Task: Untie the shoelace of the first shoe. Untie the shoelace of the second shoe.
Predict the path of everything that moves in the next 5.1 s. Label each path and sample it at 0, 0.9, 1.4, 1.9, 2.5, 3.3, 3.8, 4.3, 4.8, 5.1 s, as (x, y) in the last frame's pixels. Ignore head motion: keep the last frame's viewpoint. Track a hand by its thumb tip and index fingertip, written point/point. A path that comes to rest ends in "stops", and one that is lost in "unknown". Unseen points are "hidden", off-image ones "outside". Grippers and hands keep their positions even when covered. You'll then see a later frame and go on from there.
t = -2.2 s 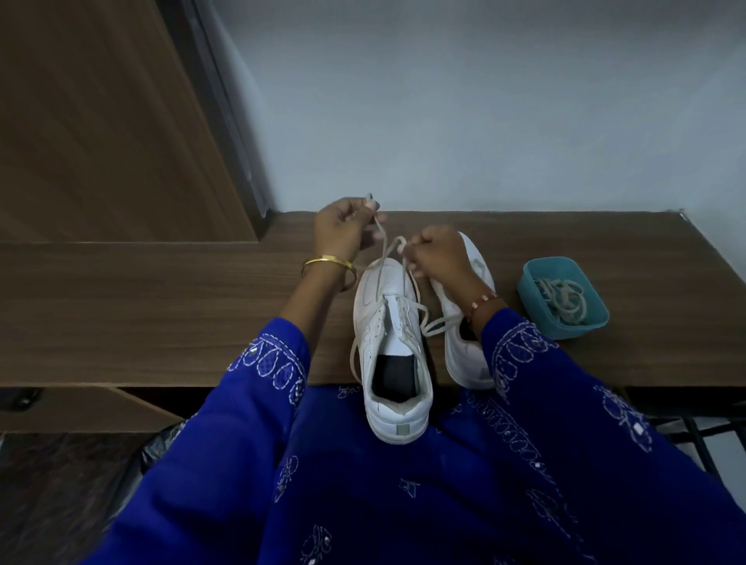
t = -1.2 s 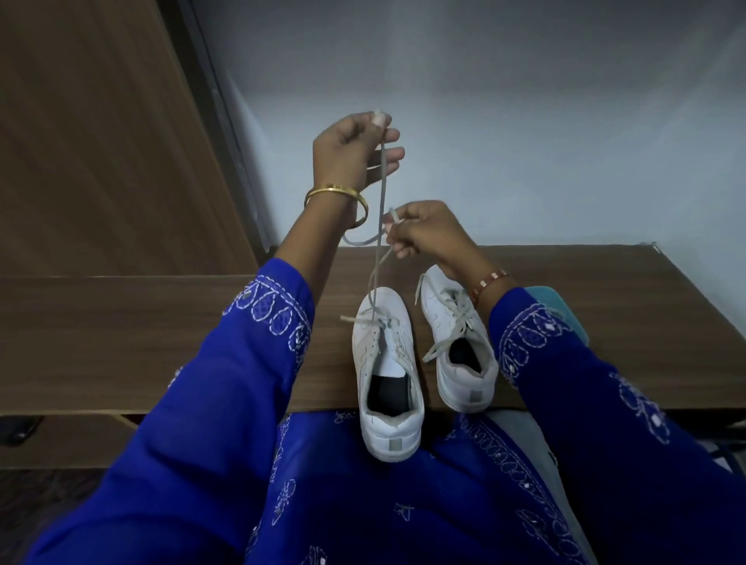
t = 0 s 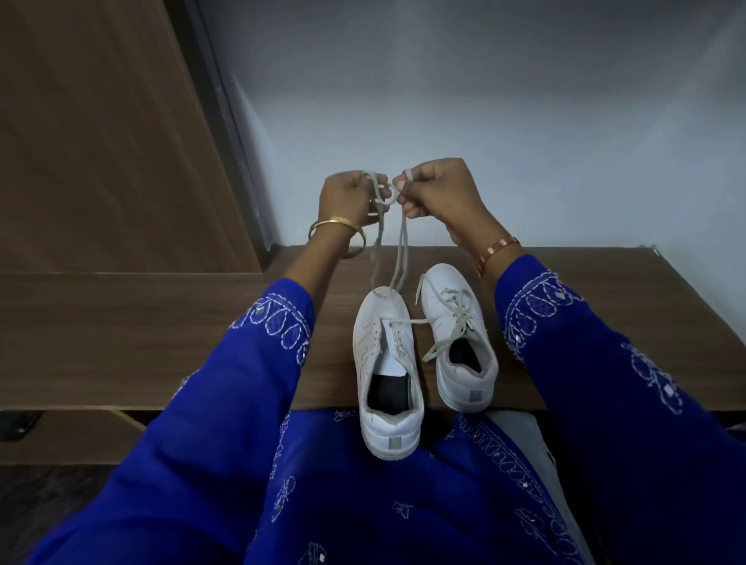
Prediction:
white sneaker: (387, 370) (388, 369) (389, 370) (386, 374) (377, 370) (377, 370) (377, 370) (377, 371) (376, 369) (370, 343)
off-white shoelace: (389, 215) (388, 233) (380, 242) (336, 261) (323, 243) (326, 244) (290, 320) (282, 327) stops
left hand: (367, 184)/(385, 185) (375, 185)/(391, 201) (377, 246)/(392, 246) (325, 228)/(324, 240) (304, 204)/(302, 221) (303, 229)/(314, 232) (274, 298)/(272, 312) (336, 333)/(334, 342) (376, 373)/(364, 371) (357, 348)/(359, 346)
right hand: (406, 188)/(398, 190) (390, 300)/(392, 299) (395, 224)/(389, 227) (337, 303)/(335, 281) (341, 282)/(342, 286) (333, 216)/(320, 214) (308, 281)/(302, 262) (353, 348)/(366, 351) (410, 370)/(412, 375) (407, 343)/(408, 353)

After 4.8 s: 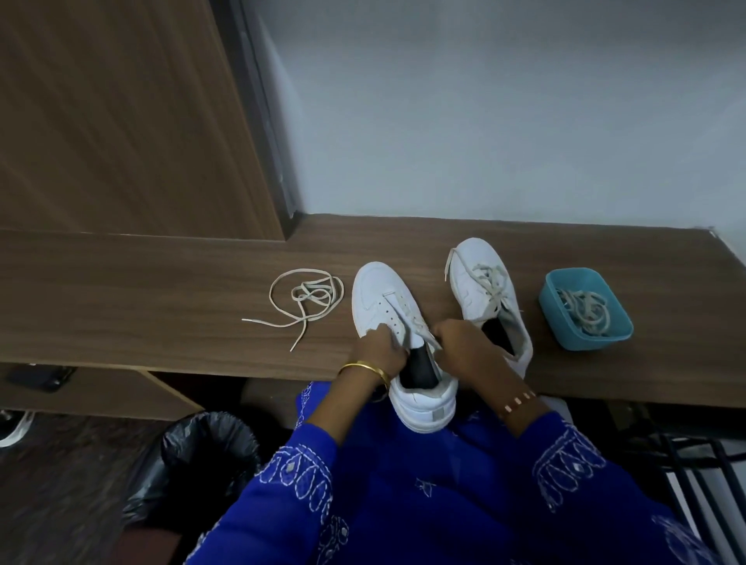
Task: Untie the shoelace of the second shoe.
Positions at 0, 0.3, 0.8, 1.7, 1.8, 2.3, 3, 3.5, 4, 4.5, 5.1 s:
white sneaker: (402, 345) (397, 317) (380, 279) (403, 292) stops
white sneaker: (491, 306) (491, 306) (491, 306) (469, 334) (462, 343) (464, 349) stops
off-white shoelace: (487, 285) (487, 285) (487, 285) (487, 285) (487, 285) (481, 316) (475, 324) (473, 329) (476, 325) (491, 323) (483, 327)
left hand: (402, 349)/(389, 346) (383, 322)/(386, 320) (367, 283)/(368, 270) (449, 350)/(450, 328) (441, 357)/(441, 333) (455, 319)/(454, 320) (434, 334)/(450, 332) (445, 329)/(452, 331) (441, 323)/(443, 336) (408, 259)/(414, 280) (450, 320)/(455, 316)
right hand: (438, 348)/(441, 353) (436, 320)/(437, 330) (404, 290)/(401, 290) (487, 351)/(486, 329) (479, 362)/(476, 338) (473, 323)/(467, 320) (468, 322)/(464, 324) (475, 322)/(466, 322) (481, 323)/(473, 319) (538, 270)/(539, 278) (476, 328)/(472, 326)

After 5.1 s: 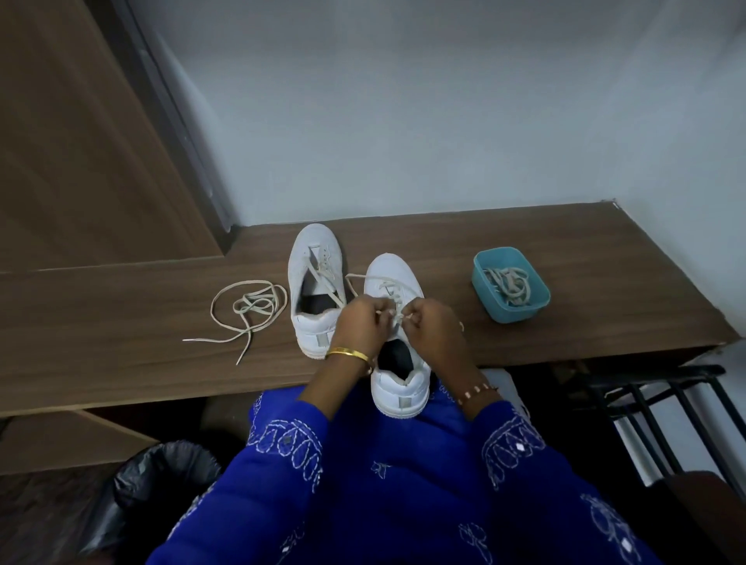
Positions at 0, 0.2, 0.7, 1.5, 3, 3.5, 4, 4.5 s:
left hand: (384, 310)/(391, 306) (386, 311)/(391, 308) (377, 318)/(384, 320) (382, 319)/(386, 319) (393, 328)/(386, 314) (378, 319)/(379, 298) (394, 312)/(394, 309) (378, 310)/(380, 316)
right hand: (409, 314)/(407, 313) (409, 315)/(404, 312) (408, 313)/(410, 316) (403, 317)/(398, 305) (412, 323)/(410, 301) (428, 324)/(424, 308) (407, 302)/(399, 300) (420, 302)/(416, 307)

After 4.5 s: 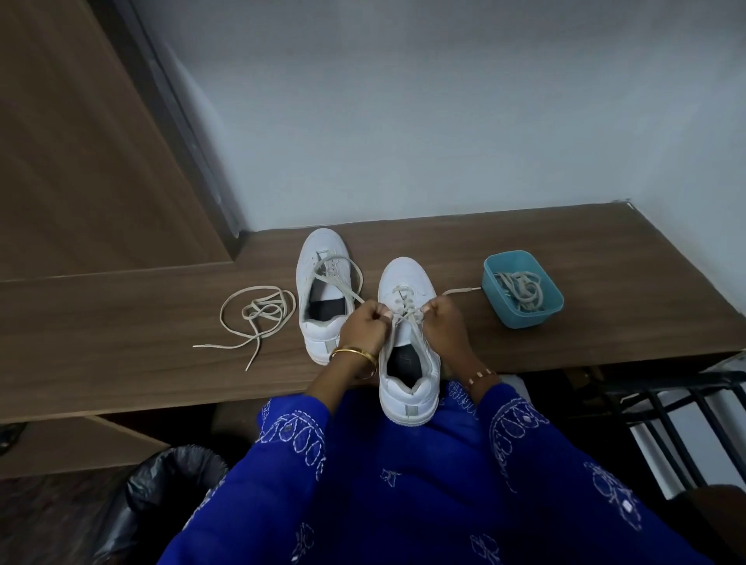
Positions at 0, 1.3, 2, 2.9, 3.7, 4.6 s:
white sneaker: (408, 340) (409, 341) (411, 343) (405, 340) (392, 340) (407, 342)
left hand: (386, 316)/(388, 322) (382, 312)/(384, 326) (377, 304)/(384, 323) (393, 322)/(394, 321) (380, 280)/(388, 291) (319, 288)/(335, 290)
right hand: (428, 307)/(425, 313) (454, 306)/(444, 303) (445, 297)/(435, 311) (421, 308)/(417, 309) (474, 264)/(469, 261) (428, 337)/(437, 345)

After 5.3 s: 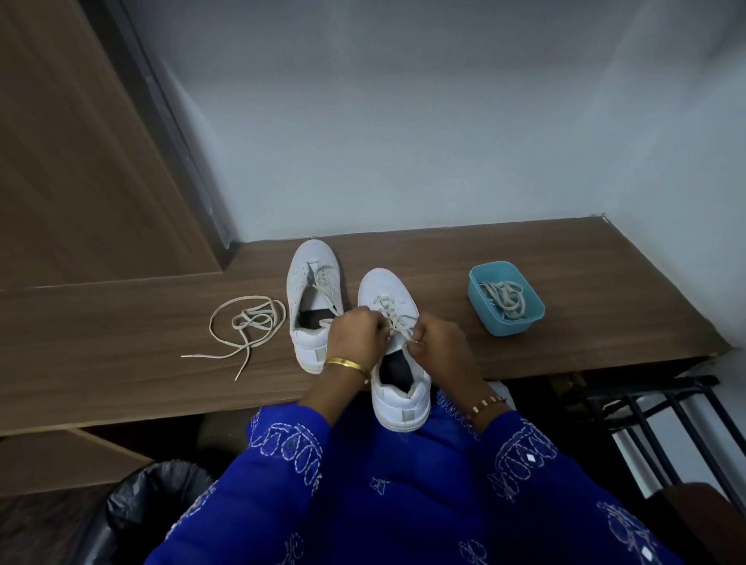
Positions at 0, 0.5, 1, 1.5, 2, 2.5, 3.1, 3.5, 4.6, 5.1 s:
off-white shoelace: (393, 319) (381, 318) (390, 320) (390, 322) (409, 316) (384, 319) (387, 317) (418, 315) (391, 313) (390, 311)
left hand: (386, 321)/(380, 323) (322, 306)/(306, 296) (384, 343)/(380, 338) (378, 341)/(377, 340) (374, 342)/(372, 347) (371, 345)/(371, 350) (370, 344)/(370, 353) (372, 339)/(371, 346) (380, 318)/(384, 304) (378, 309)/(383, 313)
right hand: (412, 342)/(415, 340) (408, 322)/(410, 320) (410, 316)/(413, 314) (399, 319)/(397, 312) (483, 272)/(479, 275) (401, 328)/(391, 297) (404, 328)/(402, 327) (459, 296)/(458, 279) (402, 317)/(404, 311) (399, 308)/(396, 311)

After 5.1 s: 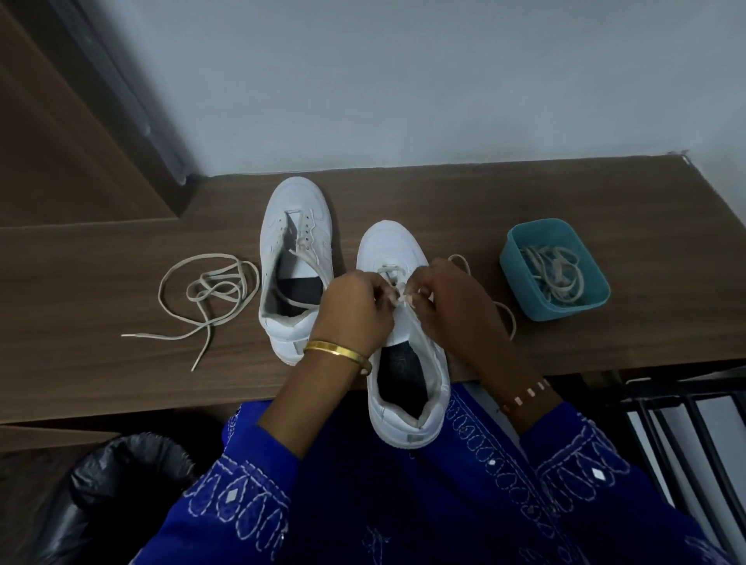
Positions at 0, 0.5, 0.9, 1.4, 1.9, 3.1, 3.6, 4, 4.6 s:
white sneaker: (401, 333) (403, 333) (404, 332) (405, 335) (407, 333) (407, 332) (408, 331) (410, 331) (418, 327)
off-white shoelace: (399, 290) (399, 294) (400, 291) (407, 293) (408, 294) (404, 295) (411, 297) (414, 294) (416, 284)
left hand: (383, 288)/(389, 292) (399, 303)/(395, 303) (389, 288)/(390, 298) (396, 302)/(395, 300) (379, 287)/(383, 295) (389, 296)/(386, 325) (404, 327)/(393, 319) (397, 305)/(397, 312) (408, 306)/(408, 298)
right hand: (412, 287)/(407, 290) (410, 297)/(402, 292) (424, 290)/(416, 293) (427, 291)/(411, 280) (454, 274)/(448, 276) (416, 293)/(412, 290) (433, 282)/(432, 283) (449, 275)/(447, 280) (429, 288)/(417, 289)

